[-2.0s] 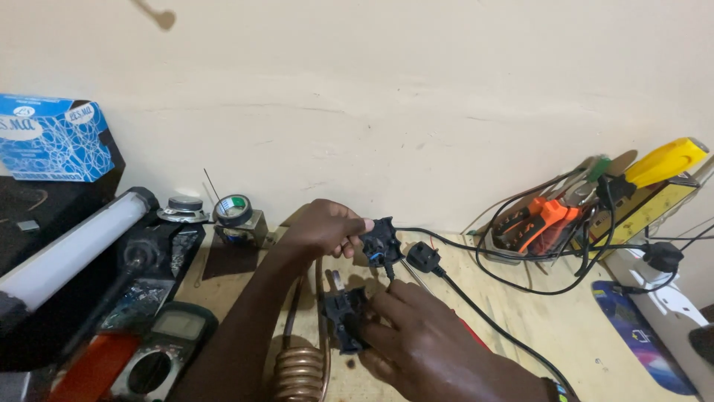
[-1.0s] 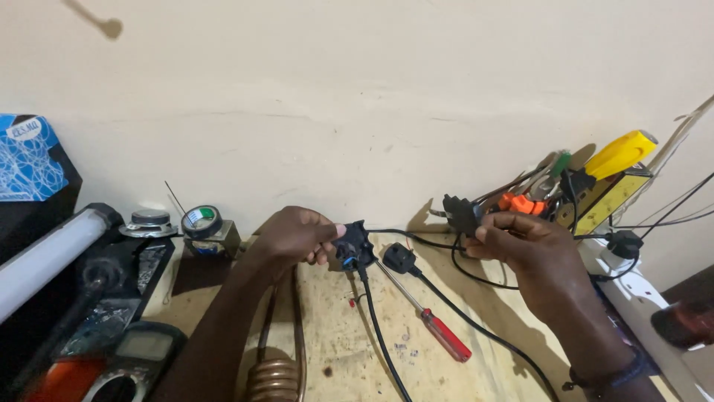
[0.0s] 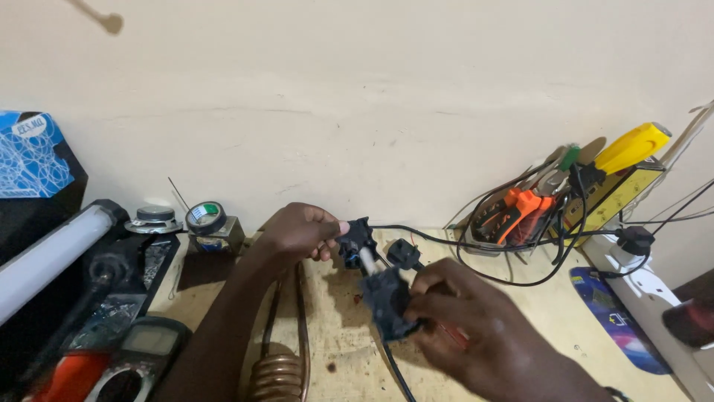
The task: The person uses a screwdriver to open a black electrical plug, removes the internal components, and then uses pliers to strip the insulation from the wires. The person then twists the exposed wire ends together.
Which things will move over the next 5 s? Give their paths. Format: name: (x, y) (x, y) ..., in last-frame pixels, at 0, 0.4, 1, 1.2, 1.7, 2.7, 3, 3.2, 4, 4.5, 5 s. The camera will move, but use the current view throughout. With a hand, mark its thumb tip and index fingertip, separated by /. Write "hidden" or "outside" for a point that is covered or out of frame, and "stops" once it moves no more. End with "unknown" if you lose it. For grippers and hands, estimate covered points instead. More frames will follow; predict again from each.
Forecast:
black plastic casing half with tab: (387, 301) (342, 347) stops
black plastic casing half: (357, 241) (360, 240) (361, 241) (365, 242) (363, 240) (368, 238) (366, 245) (369, 244) (366, 246) (351, 245) (366, 258)
black power cable: (389, 357) (371, 284) (374, 313) (377, 310) (377, 310) (420, 293) (418, 294) (417, 295) (416, 298) (415, 300) (395, 311)
left hand: (347, 225)/(343, 238) (348, 224)/(345, 237) (355, 228)/(348, 240) (357, 228)/(349, 238) (359, 224)/(346, 238) (357, 222)/(340, 235) (360, 225)/(339, 237) (362, 223)/(339, 237) (360, 224)/(338, 237) (345, 223)/(329, 242) (288, 199)/(262, 223)
right hand: (409, 331)/(402, 319) (355, 363)/(353, 327) (365, 259)/(358, 244) (374, 252)/(368, 239) (361, 283)/(377, 258) (408, 229)/(420, 218) (412, 227)/(424, 221) (410, 230)/(423, 222) (409, 231)/(423, 226) (407, 233)/(423, 227) (383, 263)/(392, 269)

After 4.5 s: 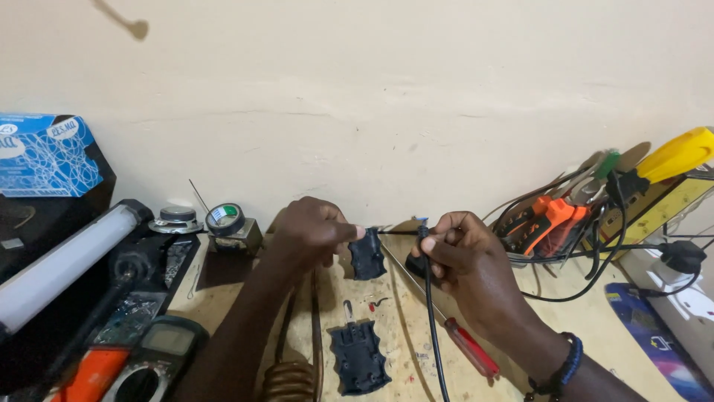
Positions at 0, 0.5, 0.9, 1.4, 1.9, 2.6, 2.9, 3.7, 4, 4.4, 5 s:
black plastic casing half: (366, 255) (381, 269) (381, 269) (381, 269) (381, 269) hidden hidden hidden hidden hidden hidden
black power cable: (432, 318) (409, 328) (390, 337) stops
copper coil heating element: (297, 347) (297, 347) (295, 344) (307, 332) (358, 328) (368, 327) (368, 328) (362, 328) stops
small black plastic spacer: hidden hidden hidden (412, 254) (429, 212) (423, 216) (420, 218) (418, 222) stops
left hand: (361, 230)/(345, 248) (304, 203)/(279, 227) (313, 249)/(294, 239) (341, 237)/(330, 253) (412, 253)/(400, 266) (420, 265)/(422, 255) (424, 264)/(421, 255) (419, 264)/(419, 254) (418, 265)/(419, 255) (416, 261)/(418, 269) (422, 257)/(421, 269)
right hand: (426, 242)/(442, 236) (400, 271)/(409, 279) (424, 292)/(404, 259) (408, 265)/(418, 241) (437, 219)/(428, 206) (436, 218)/(423, 207) (434, 220)/(422, 208) (437, 227)/(422, 213) (437, 224)/(421, 210) (435, 222)/(418, 210) (429, 222)/(413, 213)

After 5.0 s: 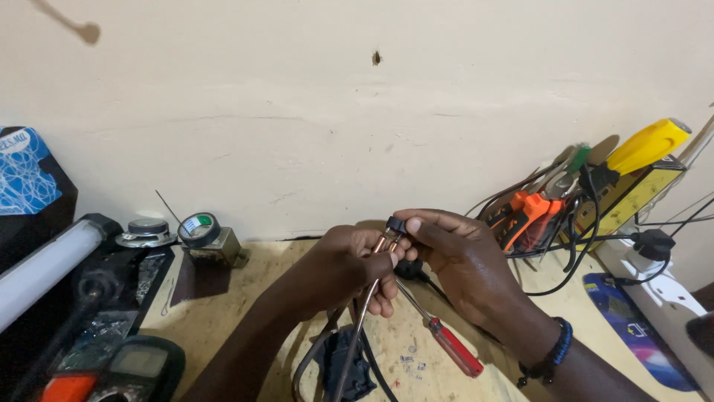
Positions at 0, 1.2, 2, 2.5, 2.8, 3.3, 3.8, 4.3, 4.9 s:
small black plastic spacer: (397, 224) (394, 236) stops
left hand: (404, 259)/(403, 271) (401, 263)/(404, 271) (400, 256)/(407, 262) (402, 257)/(403, 259) (397, 256)/(402, 261) (400, 262)/(407, 268) (404, 260)/(409, 268) (382, 251)/(403, 282) (382, 250)/(386, 275)
right hand: (410, 224)/(394, 214) (406, 236)/(392, 222) (405, 238)/(392, 223) (403, 238)/(390, 225) (399, 241)/(385, 236) (401, 240)/(387, 236) (397, 239)/(386, 236) (400, 241)/(389, 237) (396, 244)/(386, 242)

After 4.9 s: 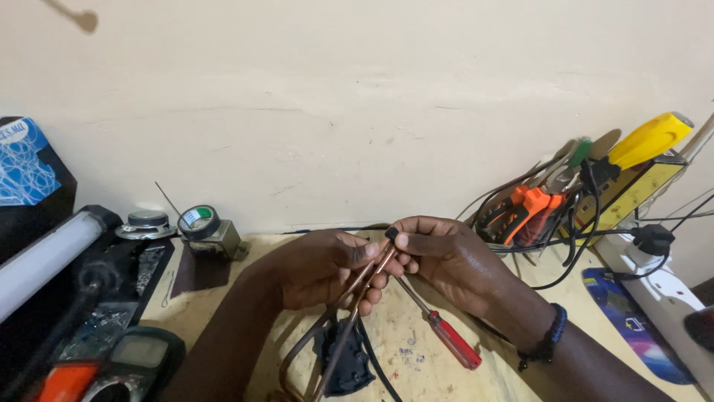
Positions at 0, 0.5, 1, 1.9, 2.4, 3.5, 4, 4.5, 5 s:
copper coil heating element: (324, 336) (317, 336) (318, 335) (313, 336) (311, 336) (332, 332) (329, 333) (336, 333) (345, 334)
small black plastic spacer: (392, 233) (394, 234) (394, 236) (390, 239) (389, 238) (387, 217) stops
left hand: (383, 244)/(386, 269) (383, 242)/(382, 270) (385, 244)/(381, 272) (385, 243)/(387, 270) (387, 243)/(383, 268) (388, 255)/(383, 243) (387, 252)/(381, 244) (384, 255)/(383, 242) (393, 263)/(385, 243)
right hand: (397, 238)/(386, 236) (399, 240)/(388, 235) (398, 245)/(388, 238) (394, 250)/(383, 242) (392, 252)/(379, 236) (392, 242)/(399, 215) (390, 240)/(396, 215) (396, 235)/(407, 205) (391, 237)/(391, 203)

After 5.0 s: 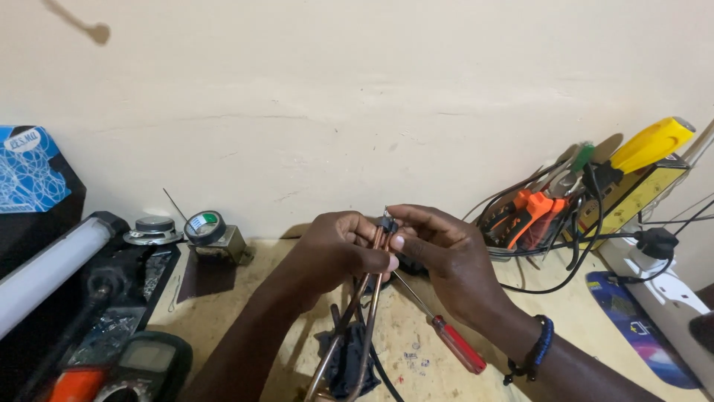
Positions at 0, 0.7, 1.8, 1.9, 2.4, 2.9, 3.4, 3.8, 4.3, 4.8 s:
copper coil heating element: (349, 338) (344, 339) (326, 337) (325, 337) (312, 320) (364, 253) (360, 262) (367, 259) (373, 258) (378, 228)
small black plastic spacer: (387, 224) (386, 224) (385, 227) (385, 227) (365, 197) (392, 234) (394, 249) (396, 245) (401, 242) (395, 213)
left hand: (397, 268)/(388, 248) (392, 263)/(387, 250) (388, 259)/(386, 237) (388, 259)/(387, 238) (371, 231)/(364, 210) (392, 273)/(392, 234) (388, 288)/(386, 245) (388, 285)/(387, 242) (393, 287)/(395, 246) (396, 255)/(399, 221)
right hand: (395, 242)/(394, 208) (396, 239)/(393, 214) (402, 234)/(395, 220) (402, 234)/(395, 220) (402, 232)/(393, 217) (407, 234)/(397, 220) (407, 236)/(397, 222) (407, 241)/(395, 224) (407, 240)/(396, 225) (406, 234)/(398, 224)

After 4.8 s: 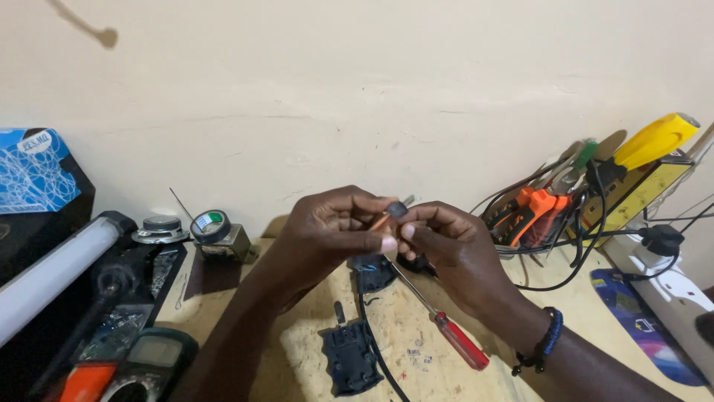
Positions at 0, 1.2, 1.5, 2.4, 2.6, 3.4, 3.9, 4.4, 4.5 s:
black power cable: (369, 336) (372, 327) (390, 315) (368, 313) (365, 317) (367, 319) (369, 317) (370, 315) (371, 312)
copper coil heating element: (377, 224) (221, 323) stops
small black plastic spacer: (396, 210) (343, 236) hidden hidden hidden hidden hidden hidden hidden
orange-handled pliers: (541, 204) (541, 204) (541, 204) (541, 204) (541, 204) (530, 195) (554, 181) (515, 177) (497, 185)
left hand: (397, 251)/(400, 219) (331, 216)/(322, 215) (388, 245)/(385, 230) (383, 225)/(390, 227) (383, 231)/(391, 236) stops
right hand: (407, 231)/(399, 221) (382, 251)/(375, 244) (401, 226)/(399, 219) (386, 249)/(386, 222) (395, 237)/(395, 231) (530, 181)/(573, 191) (561, 149)/(576, 160) (541, 156)/(536, 171) (520, 171)/(515, 156)

